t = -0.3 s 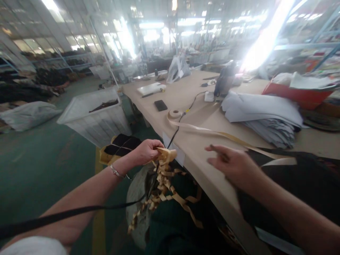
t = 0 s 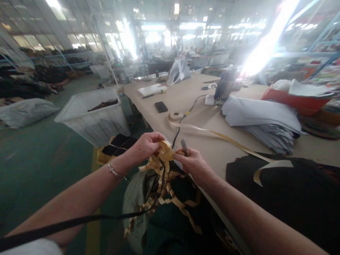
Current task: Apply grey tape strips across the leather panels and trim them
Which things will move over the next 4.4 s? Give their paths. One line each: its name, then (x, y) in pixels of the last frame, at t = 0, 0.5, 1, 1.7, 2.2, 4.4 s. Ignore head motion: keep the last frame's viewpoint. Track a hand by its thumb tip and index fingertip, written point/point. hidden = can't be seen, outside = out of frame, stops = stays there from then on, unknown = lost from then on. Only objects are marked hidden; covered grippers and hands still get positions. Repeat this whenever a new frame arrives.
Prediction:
small flat-bladed knife: (185, 148) (174, 149) (164, 166) (156, 153) hidden (192, 180)
bunch of curly tan backing paper: (164, 170) (155, 168) (149, 173) (153, 177) (155, 185) hidden
left hand: (163, 148)/(166, 144) (156, 146)/(153, 142) (150, 152)/(148, 149) (152, 163)/(150, 162) (155, 166)/(151, 165) unknown
right hand: (172, 152)/(175, 151) (165, 152)/(165, 152) (165, 173)/(170, 177) (158, 157)/(157, 161) (195, 120)/(200, 127) (193, 189)/(187, 175)

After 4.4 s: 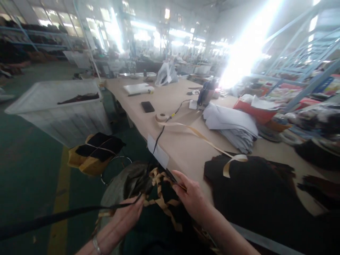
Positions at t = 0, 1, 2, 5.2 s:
grey adhesive tape with tan backing, unwinding from its roll: (199, 135) (211, 142) (238, 206) (187, 154)
small flat-bladed knife: (174, 178) hidden (333, 239) (240, 155)
right hand: (175, 186)/(170, 173) (241, 157)/(232, 149) (327, 241)/(296, 224) (230, 159)/(228, 161)

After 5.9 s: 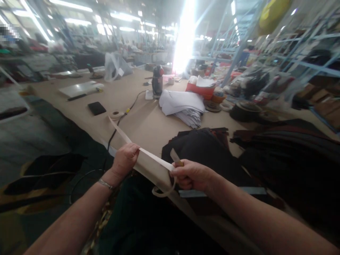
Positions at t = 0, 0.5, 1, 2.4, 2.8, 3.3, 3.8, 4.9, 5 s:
grey adhesive tape with tan backing, unwinding from its roll: (154, 158) (182, 170) (189, 173) (153, 181) (158, 190) (162, 189) (159, 192) (189, 189) (191, 185)
small flat-bladed knife: (176, 159) (254, 192) (279, 201) (234, 167) (230, 175) (212, 175) (210, 179) (200, 189) (202, 184)
black leather panel with grey tape strip: (210, 161) (210, 161) (210, 161) (206, 177) (206, 170) stops
right hand: (170, 176)/(178, 172) (251, 212)/(249, 210) (265, 211)/(276, 221) (230, 174)/(243, 180) (219, 178)/(214, 174) (204, 179)/(206, 185) (202, 180)/(204, 187) (198, 184)/(197, 190) (197, 182)/(196, 188)

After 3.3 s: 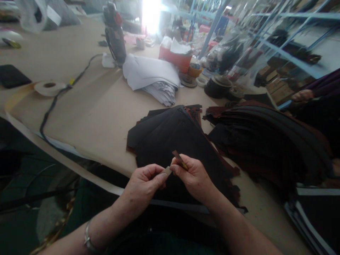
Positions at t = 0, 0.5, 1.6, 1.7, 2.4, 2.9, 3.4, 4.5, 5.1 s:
grey adhesive tape with tan backing, unwinding from its roll: (116, 190) (114, 193) (154, 179) (157, 175) (155, 188) (152, 192) (153, 188) (147, 179) (151, 177)
small flat-bladed knife: (180, 160) (178, 164) (166, 178) (168, 173) (162, 187) (157, 184) (152, 179) (159, 164) (169, 158)
left hand: (171, 172)/(168, 181) (167, 171)/(165, 179) (159, 174)/(165, 168) (160, 174)/(165, 167) (162, 183)/(162, 182) (153, 181)/(164, 174) (151, 177)/(159, 164) (154, 168)/(156, 158) (158, 176)/(163, 167)
right hand: (171, 167)/(173, 172) (169, 168)/(171, 174) (165, 173)/(163, 179) (164, 171)/(162, 177) (161, 179)/(159, 184) (157, 183)/(156, 190) (158, 183)/(150, 189) (151, 167)/(146, 169) (159, 162)/(159, 166)

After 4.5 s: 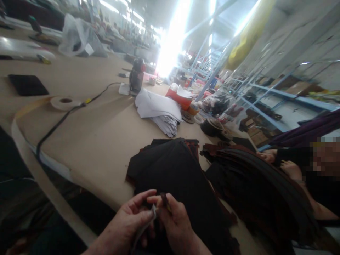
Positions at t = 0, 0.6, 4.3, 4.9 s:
grey adhesive tape with tan backing, unwinding from its roll: (149, 220) (156, 217) (125, 237) (137, 223)
small flat-bladed knife: (165, 201) (176, 195) (185, 146) (184, 145)
left hand: (161, 205)/(158, 192) (167, 218)/(169, 206) unknown
right hand: (157, 204)/(149, 206) (166, 198)/(165, 204) (182, 151)/(183, 151) (182, 151)/(183, 151)

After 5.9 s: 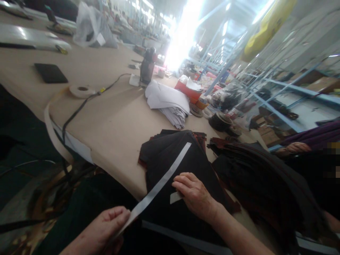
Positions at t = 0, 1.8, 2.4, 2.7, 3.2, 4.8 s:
grey adhesive tape with tan backing, unwinding from its roll: (159, 186) (165, 187) (163, 184) (164, 183) (167, 181) (162, 191)
small flat-bladed knife: (176, 197) (191, 141) (191, 142) (191, 142) (192, 143) (191, 156)
right hand: (177, 188)/(169, 189) (187, 147)/(191, 150) (188, 148)/(191, 149) (188, 148)/(191, 150) (189, 148)/(192, 150) (187, 160)/(193, 163)

